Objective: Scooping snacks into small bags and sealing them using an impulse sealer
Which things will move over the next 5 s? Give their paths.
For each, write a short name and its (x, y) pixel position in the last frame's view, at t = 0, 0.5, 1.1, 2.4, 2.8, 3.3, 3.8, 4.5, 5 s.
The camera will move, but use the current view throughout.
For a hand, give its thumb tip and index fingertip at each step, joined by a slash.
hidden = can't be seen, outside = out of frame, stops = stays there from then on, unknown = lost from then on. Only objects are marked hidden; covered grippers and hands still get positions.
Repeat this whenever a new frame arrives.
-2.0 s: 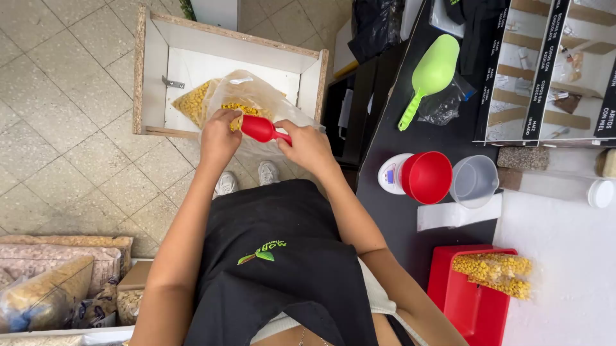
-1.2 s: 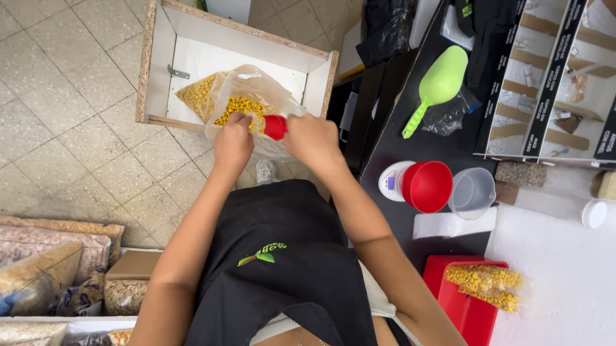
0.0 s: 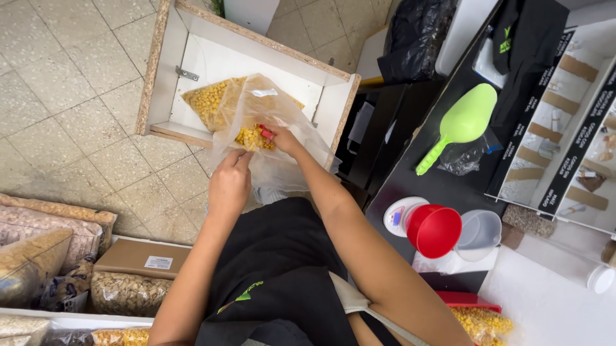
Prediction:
small red scoop: (263, 133) (280, 132) (293, 163) (287, 158) (281, 156) (301, 153) (275, 113) (269, 131) (264, 135)
small clear snack bag: (250, 142) (251, 148) (264, 146) (274, 142) (270, 142) (264, 141) (251, 143) (247, 150) (249, 149)
left hand: (244, 165)/(250, 155) (238, 160)/(244, 145) (258, 144)/(267, 134) (268, 146)/(277, 134) (272, 149)/(277, 142) (252, 146)/(261, 137) (237, 160)/(246, 146) stops
right hand: (270, 136)/(263, 125) (299, 148)/(292, 131) (321, 176)/(308, 161) (292, 171)/(294, 161) (276, 164)/(286, 154) (325, 152)/(316, 154) (283, 129)/(287, 131) (284, 146)/(277, 140) (296, 143)/(288, 140)

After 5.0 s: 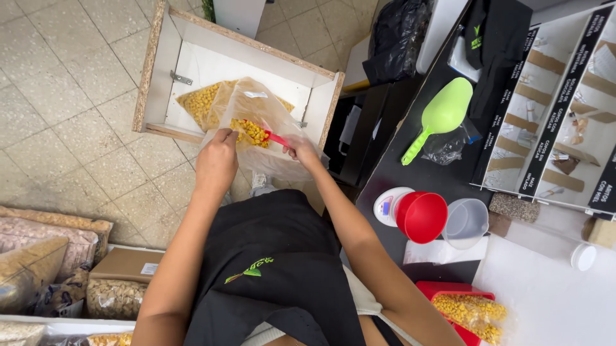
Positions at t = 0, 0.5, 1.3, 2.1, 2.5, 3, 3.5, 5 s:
small red scoop: (256, 133) (285, 139) (277, 153) (285, 147) (263, 140) (251, 111) (251, 137) (274, 146)
small clear snack bag: (241, 140) (252, 139) (260, 144) (252, 136) (231, 144) (235, 142) (233, 147) (259, 140)
left hand: (230, 147)/(237, 136) (237, 140)/(243, 129) (250, 141)/(258, 136) (245, 140)/(254, 126) (219, 156)/(229, 139) (222, 173)/(231, 158) (219, 173)/(228, 157) (249, 135)/(257, 126)
right hand: (287, 139)/(280, 136) (317, 155)/(308, 147) (304, 157)/(296, 148) (311, 153)/(310, 145) (292, 142)/(287, 136) (262, 133)/(264, 134) (264, 138)/(255, 135) (304, 151)/(294, 144)

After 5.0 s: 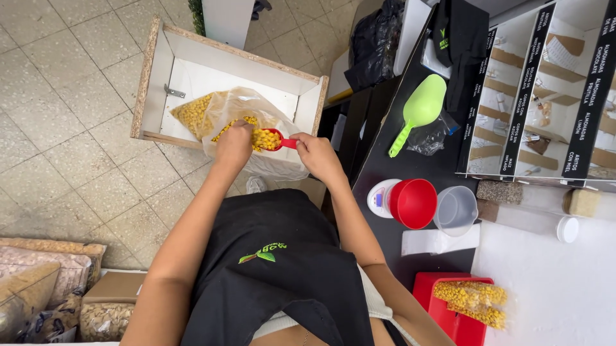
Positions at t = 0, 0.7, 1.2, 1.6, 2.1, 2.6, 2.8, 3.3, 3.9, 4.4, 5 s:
small red scoop: (271, 140) (273, 141) (276, 142) (284, 137) (270, 141) (243, 127) stops
small clear snack bag: (255, 142) (256, 141) (255, 140) (255, 140) (252, 141) (265, 154) (271, 153) (289, 137) (282, 143) (279, 148) (273, 149)
left hand: (245, 138)/(253, 130) (246, 142)/(254, 132) (245, 142)/(253, 132) (245, 140)/(253, 129) (241, 142)/(251, 133) (256, 149)/(270, 147) (267, 144)/(279, 146) (293, 180)/(292, 112) (300, 159)/(291, 123) (293, 149)/(294, 133) (281, 134)/(286, 136)
right hand: (299, 145)/(290, 140) (301, 146)/(291, 141) (307, 148)/(294, 142) (318, 144)/(304, 138) (295, 152)/(285, 144) (250, 169)/(257, 122) (253, 163)/(260, 137) (262, 155)/(273, 131) (260, 157)/(272, 133) (254, 160)/(265, 138) (253, 161)/(267, 136)

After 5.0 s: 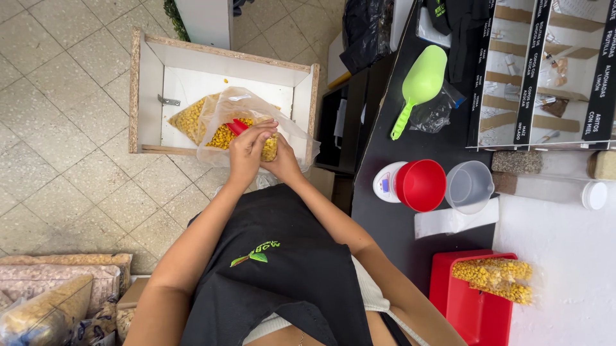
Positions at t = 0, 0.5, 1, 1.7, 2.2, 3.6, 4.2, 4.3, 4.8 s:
small clear snack bag: (269, 146) (264, 140) (266, 148) (269, 164) (264, 164) (273, 172) (274, 158) (280, 152) (308, 162)
left hand: (271, 130)/(277, 131) (272, 138)/(268, 111) (272, 134)/(276, 130) (262, 129)/(272, 129) (252, 140)/(252, 133) (247, 143)/(244, 137) (259, 137)/(266, 130) (265, 139)/(276, 135) (318, 174)/(325, 145)
right hand: (251, 160)/(263, 132) (249, 164)/(264, 138) (248, 163)/(263, 136) (256, 142)/(258, 127) (250, 140)/(255, 129) (255, 149)/(257, 145) (268, 148)/(269, 134) (266, 170)/(280, 134) (284, 174)/(310, 145)

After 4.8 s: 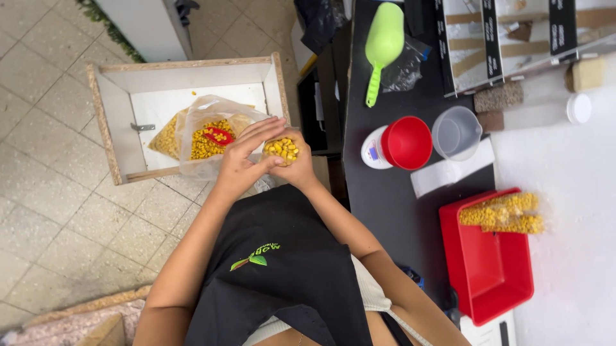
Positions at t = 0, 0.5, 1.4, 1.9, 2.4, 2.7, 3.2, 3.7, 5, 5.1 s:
small clear snack bag: (281, 151) (311, 166) (437, 148) (415, 139) stops
left hand: (287, 159)/(285, 128) (330, 157)/(337, 153) (332, 150)/(337, 147) (276, 157)/(280, 157) (261, 160)/(267, 158) (248, 159)/(253, 158) (248, 159)/(254, 157) (245, 160)/(250, 155) (243, 288)/(245, 289) (236, 271)/(236, 274)
right hand: (260, 168)/(279, 134) (293, 171)/(314, 145) (477, 155)/(468, 144) (444, 135)/(445, 130) (441, 135)/(457, 135) (475, 146)/(489, 146) (478, 145)/(489, 143) (463, 144)/(471, 140) (232, 133)/(230, 126) (235, 128)/(224, 119)

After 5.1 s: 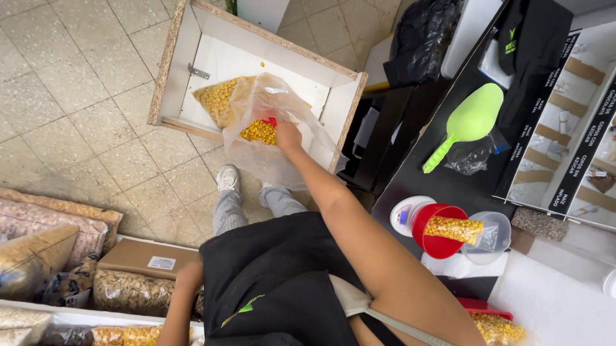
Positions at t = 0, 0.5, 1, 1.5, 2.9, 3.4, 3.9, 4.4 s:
small red scoop: (270, 122) (256, 140) (289, 149) (299, 156) (390, 235) (451, 312) (460, 320) (477, 322)
small clear snack bag: (455, 230) (455, 230) (455, 230) (455, 230) (455, 230) (451, 242) (450, 234) (451, 250)
left hand: (207, 265)/(206, 266) (211, 247)/(210, 240) (187, 248)/(190, 243) (180, 225)/(182, 221) (297, 220)/(298, 213) (449, 270)/(483, 242) (462, 258)/(491, 238) (464, 266)/(505, 263)
right hand: (280, 129)/(274, 115) (273, 143)/(259, 136) (303, 160)/(303, 151) (310, 171)/(310, 160) (382, 249)/(388, 238) (431, 324)/(438, 316) (439, 335)/(441, 326) (457, 337)/(458, 327)

